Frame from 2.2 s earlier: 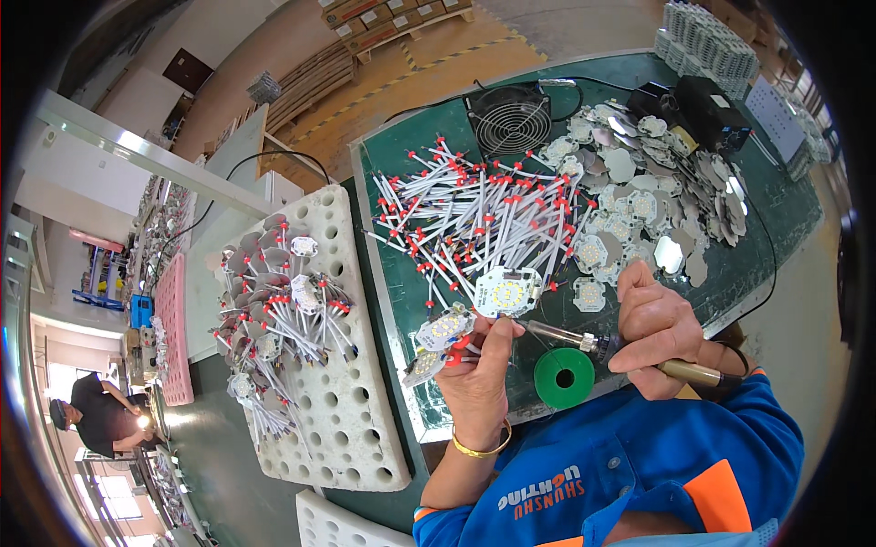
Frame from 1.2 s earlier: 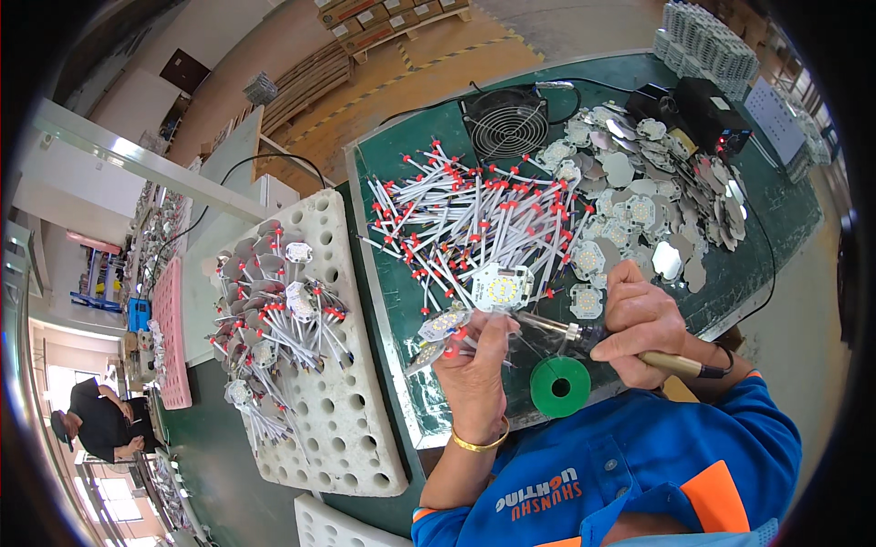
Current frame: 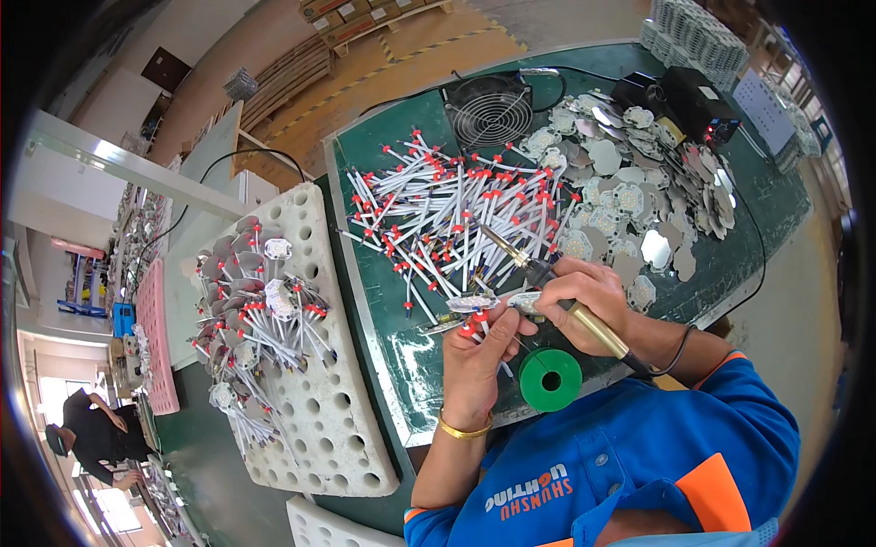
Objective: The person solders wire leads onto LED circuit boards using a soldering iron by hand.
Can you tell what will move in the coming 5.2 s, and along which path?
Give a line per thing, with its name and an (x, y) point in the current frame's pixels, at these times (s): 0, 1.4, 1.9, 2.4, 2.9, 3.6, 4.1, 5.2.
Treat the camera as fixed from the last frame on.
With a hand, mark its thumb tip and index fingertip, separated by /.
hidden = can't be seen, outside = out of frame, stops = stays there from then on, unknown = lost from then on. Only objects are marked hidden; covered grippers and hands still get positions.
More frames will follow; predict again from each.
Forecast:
soldering iron with brass-coloured handle: (556, 289) (618, 349) (605, 345) (582, 307) (575, 296) (593, 283) (587, 283) (607, 243)
bunch of LED boards with red-and-white wire leads: (468, 319) (447, 346) (443, 334) (472, 332) (482, 317) (476, 314) (501, 244) (448, 282)
white LED circuit board: (527, 302) (526, 315) (518, 307) (544, 320) (546, 332) hidden hidden hidden
white LED circuit board: (573, 294) (573, 294) (573, 294) (573, 294) (573, 294) (573, 294) (573, 294) (565, 263)
left hand: (509, 315)/(514, 299) (498, 337)/(493, 316) (492, 330)/(488, 311) (518, 328)/(522, 313) (512, 323)/(529, 312) (496, 312)/(511, 309) (528, 258)/(514, 247) (474, 284)/(479, 271)
right hand: (540, 306)/(547, 300) (623, 355)/(611, 373) (611, 346)/(597, 362) (563, 327)/(571, 317) (563, 326)/(566, 302) (586, 309)/(588, 291) (576, 318)/(578, 293) (582, 266)/(596, 249)

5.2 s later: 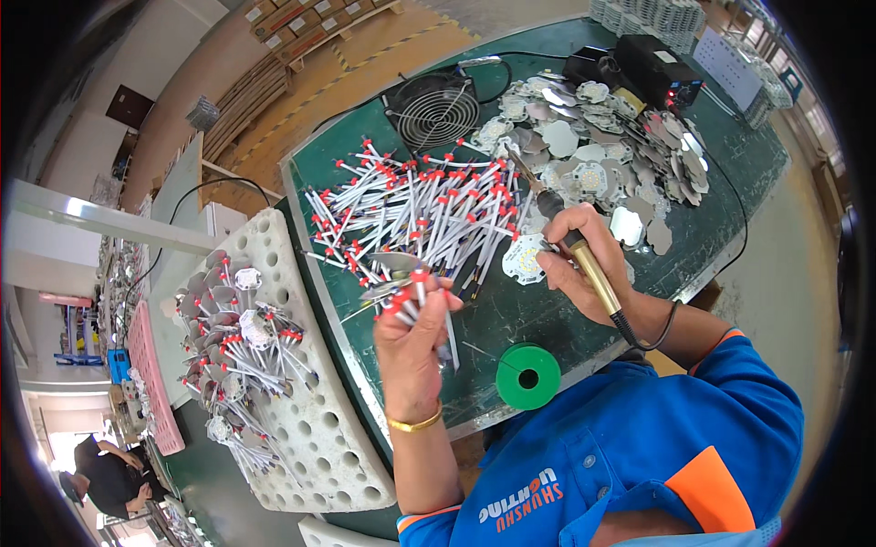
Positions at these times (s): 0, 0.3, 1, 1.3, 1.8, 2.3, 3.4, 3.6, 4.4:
soldering iron with brass-coloured handle: (567, 231) (536, 235) (533, 246) (540, 246) (542, 254) (538, 262) (501, 263) (509, 256) (592, 354)
bunch of LED boards with red-and-white wire leads: (407, 295) (444, 294) (448, 297) (447, 299) (456, 310) (454, 307) (434, 315) (431, 317) (415, 351)
white LED circuit board: (526, 258) (492, 259) (492, 268) (497, 265) (502, 274) (502, 279) (472, 292) (468, 293) (448, 316)
left hand: (433, 293)/(438, 280) (462, 293)/(475, 285) (471, 298)/(483, 290) (484, 306)/(482, 291) (501, 315)/(494, 298) (485, 312)/(485, 302) (480, 318)/(471, 301) (476, 320)/(469, 309) (458, 346)/(455, 341)
right hand: (544, 259)/(556, 239) (510, 259)/(521, 239) (513, 267)/(522, 253) (520, 269)/(529, 257) (525, 274)/(533, 265) (527, 296)/(527, 287) (492, 290)/(490, 272) (496, 293)/(497, 272) (600, 364)/(588, 372)

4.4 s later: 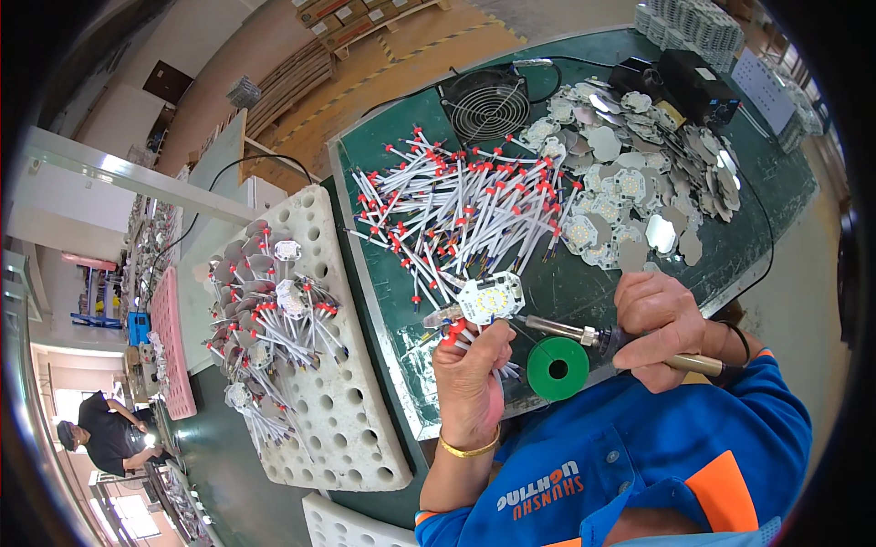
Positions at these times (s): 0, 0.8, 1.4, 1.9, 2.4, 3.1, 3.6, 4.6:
soldering iron with brass-coloured handle: (624, 345) (618, 340) (625, 306) (559, 267) (569, 271) (640, 334) (627, 349) (588, 296)
bunch of LED boards with red-and-white wire leads: (456, 328) (457, 325) (468, 318) (479, 303) (481, 302) (463, 341) (466, 340) (478, 314)
white LED circuit board: (491, 297) (495, 295) (505, 287) (534, 291) (533, 284) (537, 320) (541, 318) (543, 311)
left hand: (498, 327)/(495, 322) (499, 322)/(496, 314) (510, 315)/(506, 312) (515, 309)/(516, 294) (510, 301)/(512, 292) (513, 333)/(503, 314) (517, 336)/(507, 316) (515, 319)/(517, 306)
right hand: (630, 356)/(620, 361) (621, 344)/(609, 352) (613, 314)/(606, 316) (554, 290)/(551, 274) (543, 291)/(561, 274) (643, 365)/(632, 338) (629, 351)/(618, 364) (580, 322)/(574, 309)

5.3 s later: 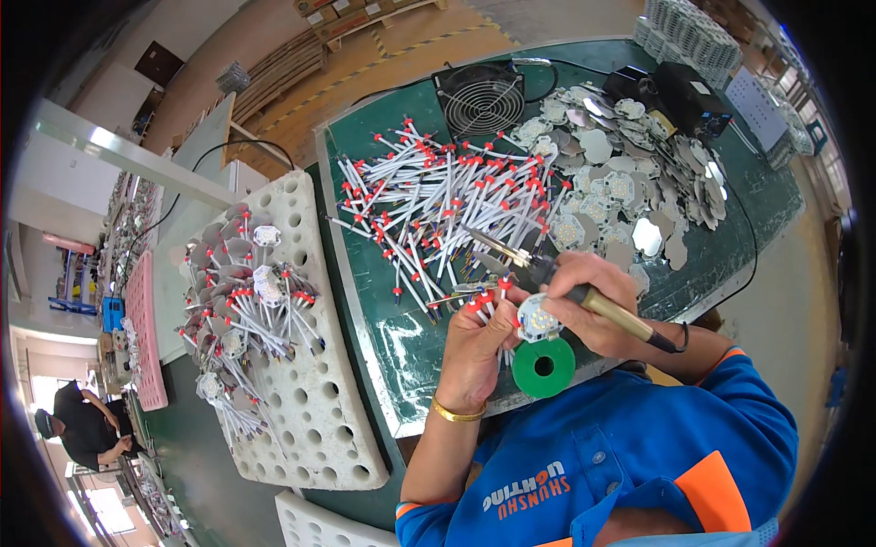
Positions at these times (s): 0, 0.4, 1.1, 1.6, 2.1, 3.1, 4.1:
soldering iron with brass-coloured handle: (564, 283) (603, 223) (578, 238) (569, 236) (584, 239) (557, 238) (558, 252)
bunch of LED boards with red-and-white wire leads: (483, 297) (448, 298) (466, 202) (501, 167) (414, 269) (447, 284) hidden
white LED circuit board: (539, 317) (456, 276) hidden hidden hidden hidden hidden
white LED circuit board: (568, 231) (568, 231) (556, 245) (551, 249) (558, 264) (534, 261) (526, 262)
left hand: (506, 301)/(521, 294) (438, 297)/(457, 298) (499, 197)/(505, 207) (531, 183)/(515, 177) (398, 262)/(410, 253) (488, 287)/(492, 274) unknown
right hand: (543, 311)/(555, 293) (583, 238)/(589, 219) (565, 263)/(570, 236) (558, 258)/(563, 233) (561, 259)/(574, 240) (544, 265)/(547, 233) (539, 269)/(548, 254)

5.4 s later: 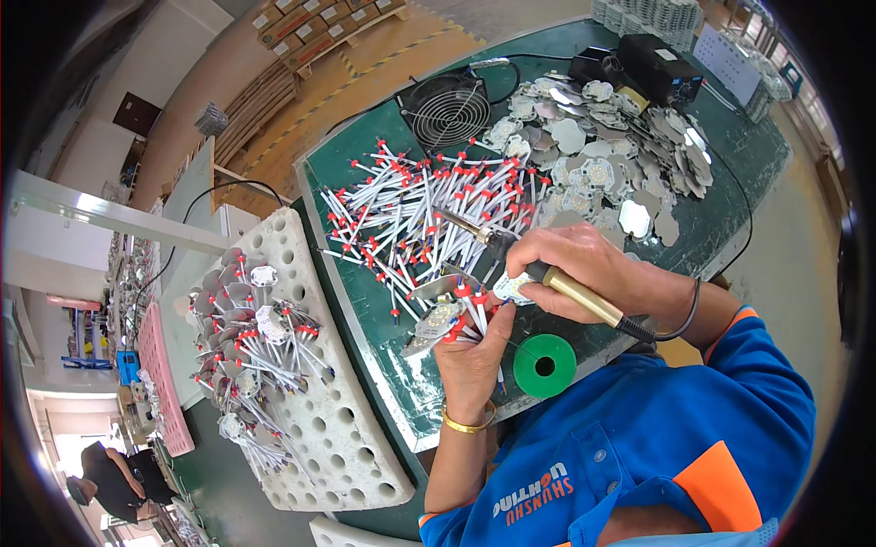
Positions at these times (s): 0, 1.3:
soldering iron with brass-coloured handle: (528, 264) (622, 357)
bunch of LED boards with red-and-white wire leads: (452, 312) (444, 353)
white LED circuit board: (515, 286) (504, 316)
left hand: (506, 306)/(494, 293) (496, 341)/(494, 339)
right hand: (531, 286)/(521, 264) (633, 361)/(618, 373)

